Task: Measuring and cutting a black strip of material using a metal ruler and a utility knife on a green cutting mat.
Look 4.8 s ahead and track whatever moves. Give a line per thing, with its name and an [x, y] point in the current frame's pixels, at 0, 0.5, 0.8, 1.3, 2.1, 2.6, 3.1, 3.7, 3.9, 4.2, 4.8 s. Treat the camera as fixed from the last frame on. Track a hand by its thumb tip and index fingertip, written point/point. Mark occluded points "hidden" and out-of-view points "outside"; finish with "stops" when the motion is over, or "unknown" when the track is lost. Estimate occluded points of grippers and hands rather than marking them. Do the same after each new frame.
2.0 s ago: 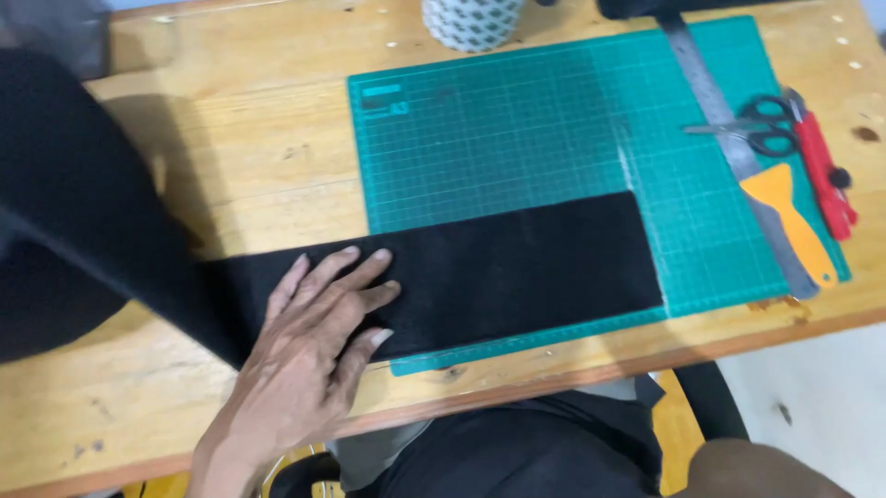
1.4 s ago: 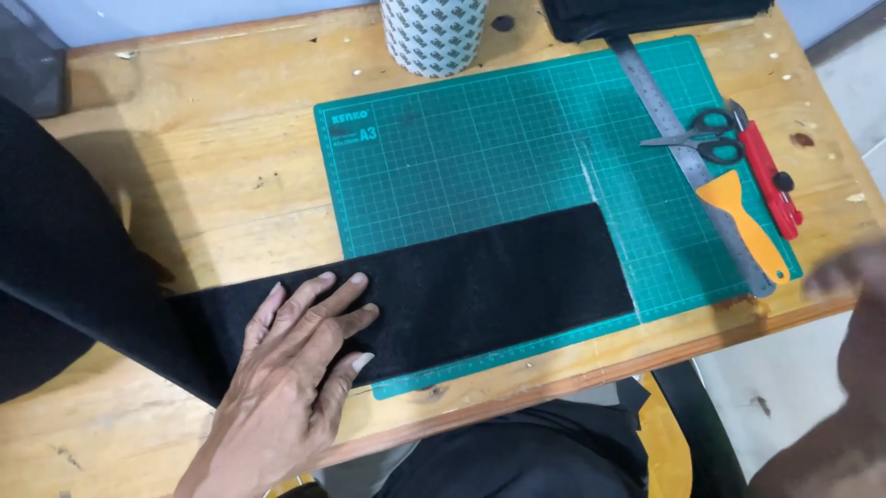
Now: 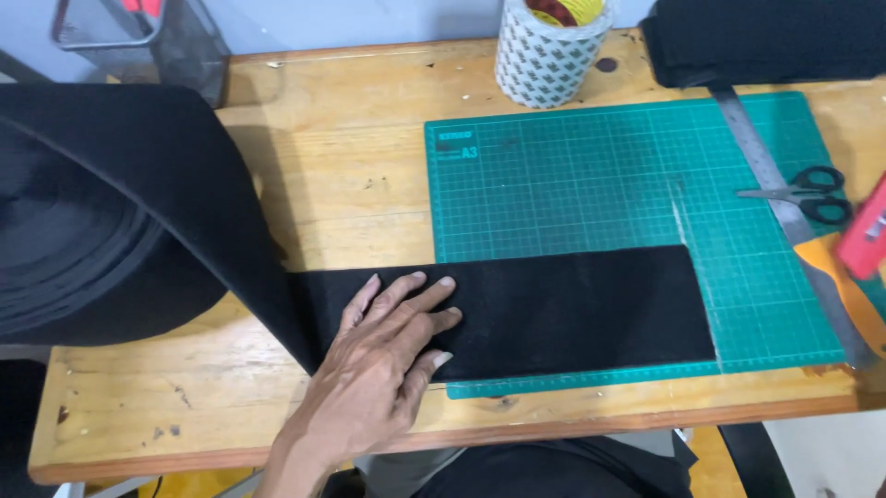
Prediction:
red utility knife: [867, 232] [588, 241] [562, 250] [467, 185] [435, 139] [436, 145] [432, 158] [433, 159] [434, 158] [434, 156] [434, 146]
right hand: [842, 215]/[845, 180] [611, 209]/[608, 190] [575, 219]/[567, 188] [500, 207]/[457, 206] [448, 198]/[462, 162] [427, 202]/[430, 164] [419, 212]/[426, 185] [420, 213]/[429, 186] stops

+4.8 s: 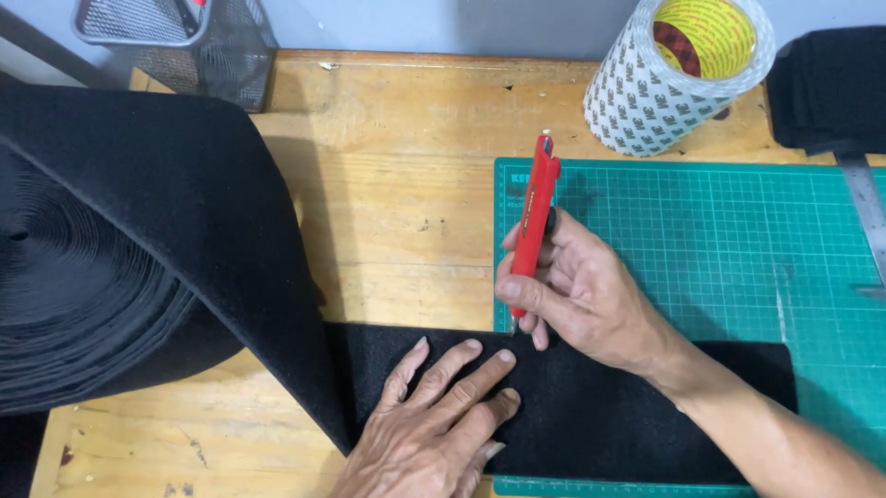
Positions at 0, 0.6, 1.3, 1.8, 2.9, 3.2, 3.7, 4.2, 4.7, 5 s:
left hand: [496, 438]/[513, 400] [491, 443]/[514, 405] [491, 448]/[516, 406] [490, 448]/[516, 406] [491, 451]/[517, 407] stops

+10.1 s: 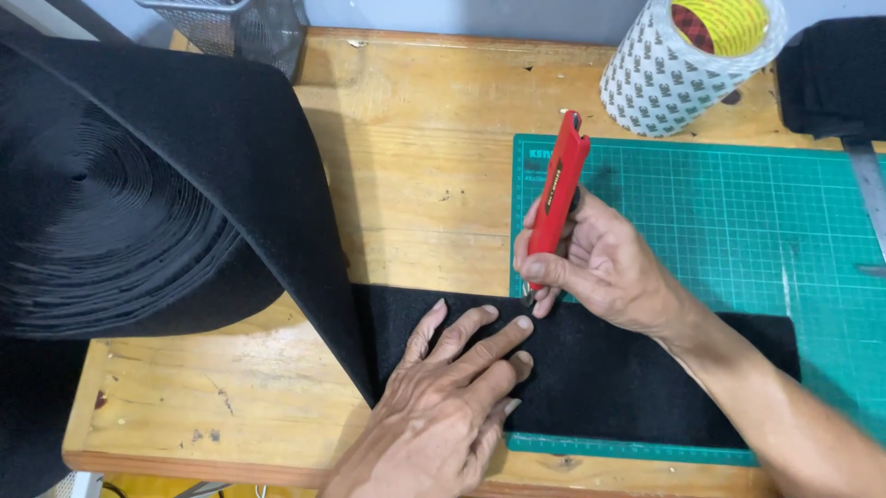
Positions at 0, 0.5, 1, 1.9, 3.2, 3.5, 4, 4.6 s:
red utility knife: [555, 205] [557, 201] [560, 200] [550, 202] [563, 210] [674, 223] outside outside
left hand: [509, 404]/[529, 369] [509, 397]/[525, 365] [509, 393]/[522, 363] [510, 394]/[526, 367] [509, 409]/[530, 376] [510, 408]/[531, 374] [508, 416]/[527, 384] [510, 427]/[525, 391]
right hand: [523, 269]/[527, 226] [524, 268]/[530, 224] [522, 268]/[531, 226] [515, 273]/[524, 229] [522, 271]/[537, 223] [582, 270]/[610, 225] [711, 472]/[687, 418] outside

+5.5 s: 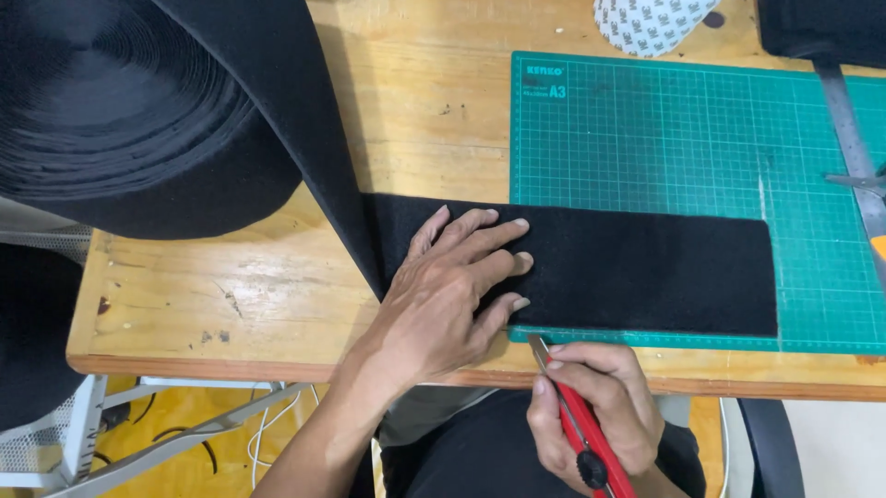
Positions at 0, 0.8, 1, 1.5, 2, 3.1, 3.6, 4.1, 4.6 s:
red utility knife: [581, 429] [569, 418] [567, 418] [566, 417] [567, 420] [568, 413] [566, 411] [561, 413] [576, 413]
right hand: [537, 376]/[550, 368] [528, 362]/[542, 361] [528, 360]/[540, 360] [528, 358]/[536, 359] [533, 356]/[534, 357] [532, 360]/[540, 364] [531, 358]/[540, 361] [534, 362]/[533, 361] [540, 344]/[545, 365]

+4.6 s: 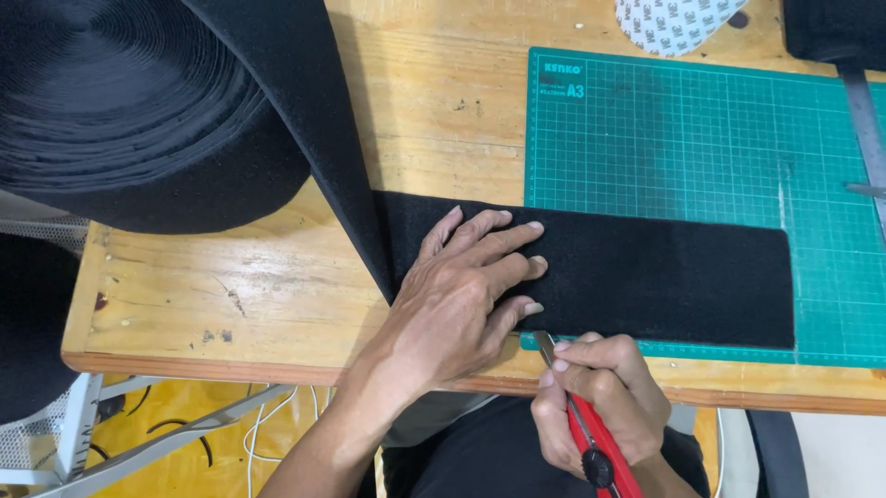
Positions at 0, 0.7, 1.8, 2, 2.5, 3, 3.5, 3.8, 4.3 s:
red utility knife: [587, 426] [631, 424] [672, 356] [666, 354] [714, 357] [731, 367] [807, 351] [823, 205] [714, 194]
black fabric strip: [581, 274] [581, 274] [626, 238] [615, 237] [653, 238] [668, 238] [716, 243] [691, 201] [636, 182]
left hand: [530, 302]/[544, 272] [529, 305]/[544, 272] [568, 297]/[566, 296] [567, 296]/[563, 295] [597, 294]/[588, 291] [626, 310]/[616, 268] [617, 219]/[627, 241] [632, 111]/[623, 132] [625, 67]/[549, 49]
right hand: [550, 353]/[556, 375] [591, 365]/[613, 360] [643, 311]/[624, 300] [637, 312]/[620, 304] [681, 315]/[659, 302] [680, 327]/[689, 294] [794, 283]/[762, 251] [877, 121]/[880, 105] [721, 158]/[726, 144]

